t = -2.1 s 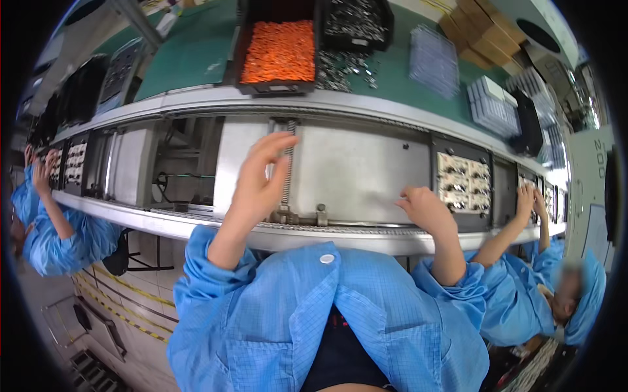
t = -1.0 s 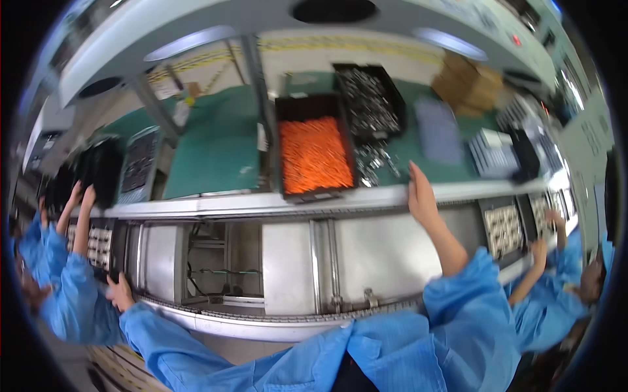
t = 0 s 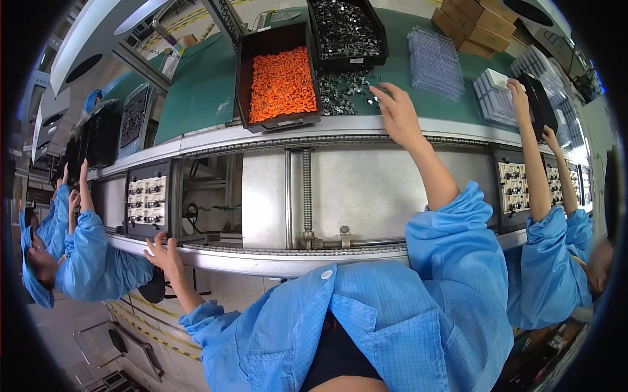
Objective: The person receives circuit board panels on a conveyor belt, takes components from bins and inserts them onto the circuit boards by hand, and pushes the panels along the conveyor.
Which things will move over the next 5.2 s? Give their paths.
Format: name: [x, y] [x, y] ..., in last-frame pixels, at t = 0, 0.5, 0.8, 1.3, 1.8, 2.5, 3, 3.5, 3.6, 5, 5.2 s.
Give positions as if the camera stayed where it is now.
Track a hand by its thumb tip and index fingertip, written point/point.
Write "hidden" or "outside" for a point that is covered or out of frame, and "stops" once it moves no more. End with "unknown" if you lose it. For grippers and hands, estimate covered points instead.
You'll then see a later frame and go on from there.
circuit board panel on black carrier: [147, 201] [187, 201] [234, 200] [253, 199] [257, 198] [263, 197] [270, 197] stops
small metal component: hidden hidden hidden hidden hidden hidden hidden [382, 94] [390, 89] [366, 183] [365, 184]
handful of small metal components: hidden hidden hidden [348, 47] [347, 45] [354, 82] [355, 91] [355, 91] [355, 91] hidden hidden
left hand: [173, 240]/[166, 233] [216, 249]/[218, 243] [277, 259]/[281, 248] [287, 257]/[292, 247] [286, 256]/[291, 249] [284, 255]/[290, 249] [283, 253]/[290, 249] [259, 131]/[259, 128] [280, 92]/[276, 83] [272, 170]/[270, 165] [272, 171]/[270, 166]
right hand: [386, 105]/[371, 90] [369, 105]/[363, 96] [350, 51]/[351, 34] [341, 54]/[342, 47] [344, 51]/[344, 42] [364, 85]/[355, 76] [400, 95]/[392, 87] [388, 95]/[386, 89] [393, 92]/[393, 89] [371, 178]/[366, 184] [370, 179]/[365, 186]

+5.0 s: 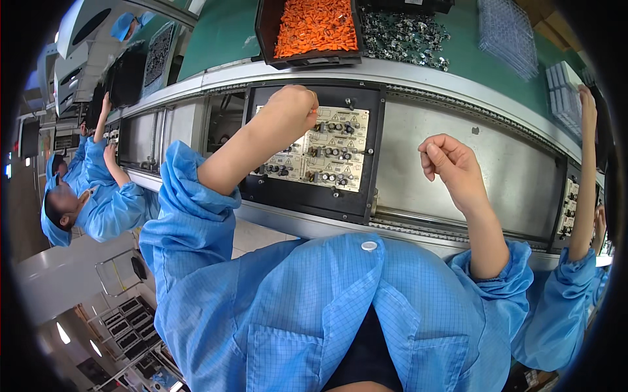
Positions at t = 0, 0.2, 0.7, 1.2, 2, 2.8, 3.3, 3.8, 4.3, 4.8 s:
small metal component: [423, 149] [422, 150] [418, 143] [411, 139] [357, 110] hidden hidden hidden hidden hidden
small metal component: hidden hidden hidden hidden hidden hidden hidden [415, 59] [428, 59] [365, 136]
left hand: [313, 114]/[311, 107] [313, 115]/[311, 108] [313, 112]/[311, 106] [299, 38]/[298, 34] [300, 20]/[299, 15] [311, 143]/[309, 138] [314, 140]/[312, 137] [299, 68]/[292, 64] [280, 17]/[278, 19] [273, 12]/[271, 12]
right hand: [429, 145]/[421, 151] [429, 146]/[420, 152] [426, 140]/[417, 144] [419, 139]/[413, 134] [371, 118]/[361, 105] [439, 57]/[432, 45] [453, 63]/[447, 57] [423, 64]/[421, 53] [433, 59]/[429, 49] [379, 143]/[368, 132]

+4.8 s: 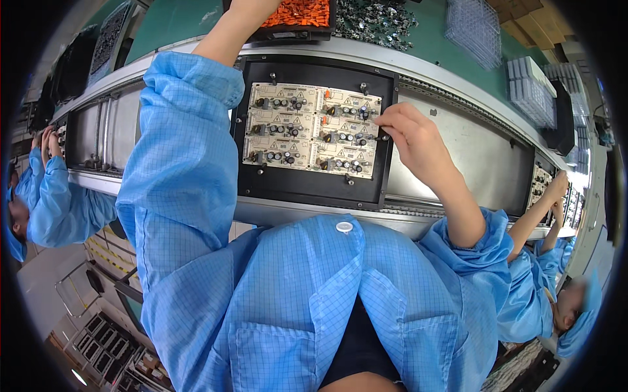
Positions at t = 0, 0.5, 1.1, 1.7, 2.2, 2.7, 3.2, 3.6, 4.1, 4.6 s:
small orange component: hidden hidden hidden hidden hidden hidden hidden hidden [241, 74] [239, 102]
small metal component: [377, 122] [369, 111] hidden hidden hidden hidden hidden hidden hidden hidden
small metal component: hidden hidden hidden [409, 60] [415, 105] [395, 129] [372, 142] [371, 150] [371, 143] hidden
left hand: outside outside [300, 146]/[303, 138] [314, 154]/[313, 146] [318, 154]/[319, 147] [321, 145]/[316, 132] outside outside [239, 74]/[239, 69] [236, 107]/[238, 98]
right hand: [389, 130]/[381, 119] [385, 129]/[372, 110] [415, 46]/[411, 32] [419, 62]/[412, 50] [424, 111]/[419, 98] [407, 136]/[401, 125] [383, 157]/[376, 138] [383, 161]/[377, 145] [383, 155]/[379, 136] [380, 25]/[377, 10]

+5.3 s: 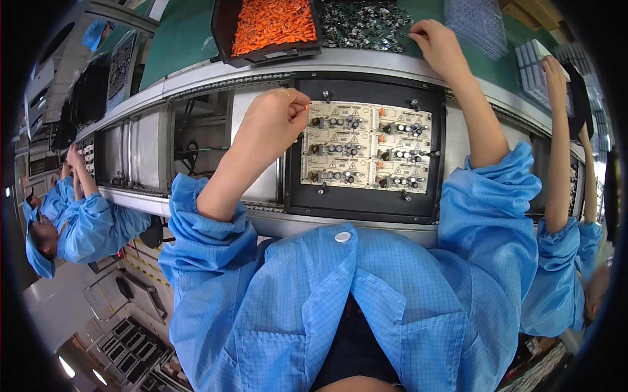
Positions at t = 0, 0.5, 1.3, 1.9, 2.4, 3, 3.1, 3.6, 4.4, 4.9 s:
small orange component: hidden hidden hidden hidden [305, 111] [315, 132] stops
small metal component: [409, 34] [439, 78] [369, 105] [362, 99] hidden hidden hidden hidden hidden hidden
small metal component: hidden hidden hidden hidden [381, 28] [417, 73] [422, 80] [414, 99] [367, 128] hidden
left hand: [304, 113]/[305, 104] [310, 110]/[311, 104] [265, 20]/[255, 14] [255, 15]/[249, 11] [302, 124]/[303, 116] [312, 138]/[312, 133] [312, 139]/[312, 133] [311, 137]/[311, 131] [240, 21]/[235, 21] [229, 22]/[226, 21]
right hand: [415, 34]/[414, 28] [445, 81]/[439, 70] [385, 115]/[373, 103] [377, 107]/[362, 91] [387, 31]/[380, 18] [428, 80]/[420, 70] [433, 88]/[424, 79] [423, 103]/[416, 91] [383, 138]/[370, 123] [391, 104]/[384, 87]

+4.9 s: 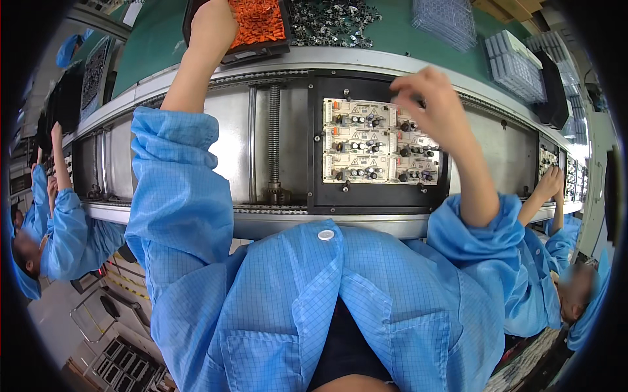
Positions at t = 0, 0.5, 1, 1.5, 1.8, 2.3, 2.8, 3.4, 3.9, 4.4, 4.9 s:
small orange component: hidden hidden hidden hidden hidden hidden hidden hidden [326, 97] [338, 152] [337, 156]
small metal component: hidden [398, 46] [412, 60] [456, 112] [451, 108] [453, 111] [451, 111] [453, 118] [439, 124] [439, 133] [445, 141]
left hand: [230, 12]/[225, 11] [221, 19]/[222, 13] [228, 14]/[228, 10] [233, 13]/[233, 9] [268, 7]/[267, 3] [296, 7]/[291, 4] [302, 46]/[298, 38] [291, 20]/[283, 15] [312, 101]/[315, 93] [327, 161]/[328, 151] [331, 164]/[330, 156]
right hand: [405, 103]/[400, 87] [408, 52]/[401, 42] [418, 63]/[416, 58] [458, 114]/[454, 105] [456, 109]/[449, 101] [458, 114]/[452, 106] [457, 115]/[450, 105] [459, 123]/[454, 111] [442, 129]/[440, 118] [444, 138]/[442, 128] [450, 146]/[448, 137]

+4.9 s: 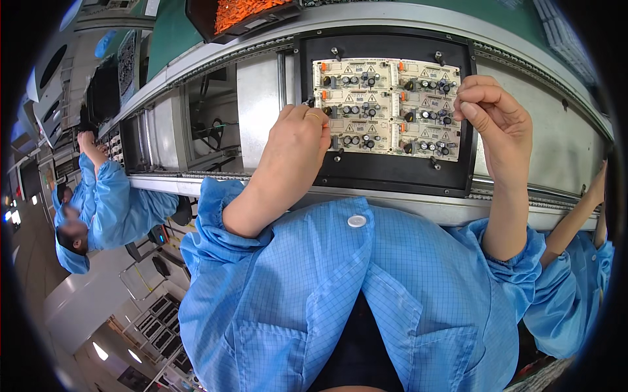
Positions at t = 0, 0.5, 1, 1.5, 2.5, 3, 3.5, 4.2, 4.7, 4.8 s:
circuit board panel on black carrier: [387, 107] [387, 107] [387, 107] [410, 93] [580, 146] stops
circuit board panel on black carrier: [115, 147] [115, 147] [115, 147] [115, 147] [115, 147] [118, 156] [147, 135] [221, 115] [297, 106] [297, 106]
small metal component: [458, 101] [432, 112] [380, 116] hidden hidden hidden hidden hidden hidden hidden
small metal component: hidden hidden hidden hidden hidden hidden outside [463, 50] [417, 75] [388, 72]
left hand: [326, 131]/[324, 123] [327, 128]/[321, 116] [260, 138]/[260, 134] [310, 166]/[326, 146] [149, 145]/[140, 162] [140, 171]/[133, 174] [181, 165]/[179, 160] [279, 183]/[269, 154] outside outside
right hand: [466, 108]/[462, 96] [444, 115]/[436, 108] [400, 130]/[380, 111] [403, 127]/[384, 104] [479, 96]/[495, 99] [461, 46]/[461, 42] outside [469, 57]/[464, 50] [427, 75]/[418, 70] [401, 76]/[390, 65]

